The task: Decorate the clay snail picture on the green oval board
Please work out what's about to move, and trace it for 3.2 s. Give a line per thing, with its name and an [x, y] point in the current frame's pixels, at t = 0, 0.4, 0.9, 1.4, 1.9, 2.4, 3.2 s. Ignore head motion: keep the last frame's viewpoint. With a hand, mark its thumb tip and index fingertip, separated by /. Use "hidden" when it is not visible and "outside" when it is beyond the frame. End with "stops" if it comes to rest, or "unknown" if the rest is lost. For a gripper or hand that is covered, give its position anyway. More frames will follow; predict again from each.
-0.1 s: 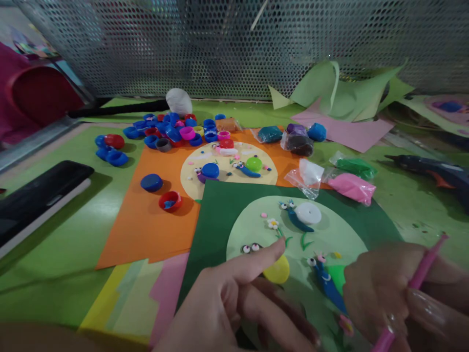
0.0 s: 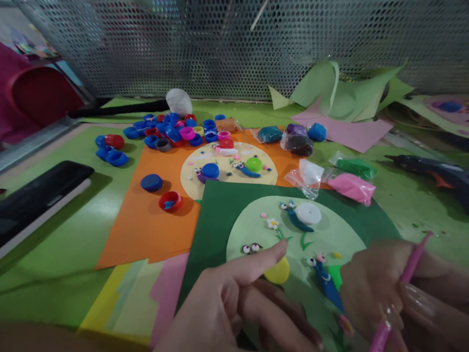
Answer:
pink clay sculpting tool: hidden hidden hidden [382, 292] [382, 276] [384, 273] [390, 297]
left hand: outside/[298, 245] outside/[303, 250] outside/[306, 250] outside/[302, 247] outside/[272, 216] [326, 327]/[272, 208] [321, 351]/[275, 225]

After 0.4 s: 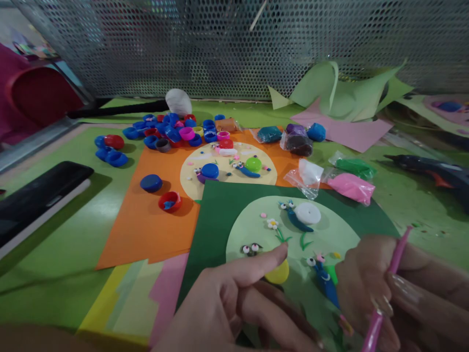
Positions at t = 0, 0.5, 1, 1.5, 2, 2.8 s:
pink clay sculpting tool: hidden hidden [382, 292] [381, 276] [383, 273] [389, 297]
left hand: outside/[302, 250] outside/[305, 250] outside/[302, 247] outside/[272, 216] [325, 327]/[272, 208] [320, 351]/[275, 225]

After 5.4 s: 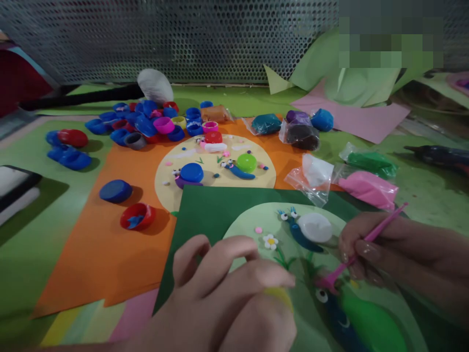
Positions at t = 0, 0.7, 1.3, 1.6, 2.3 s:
left hand: [243, 300]/[270, 336] [283, 324]/[279, 327] [283, 331]/[281, 333] [292, 330]/[295, 340] [278, 332]/[281, 334]

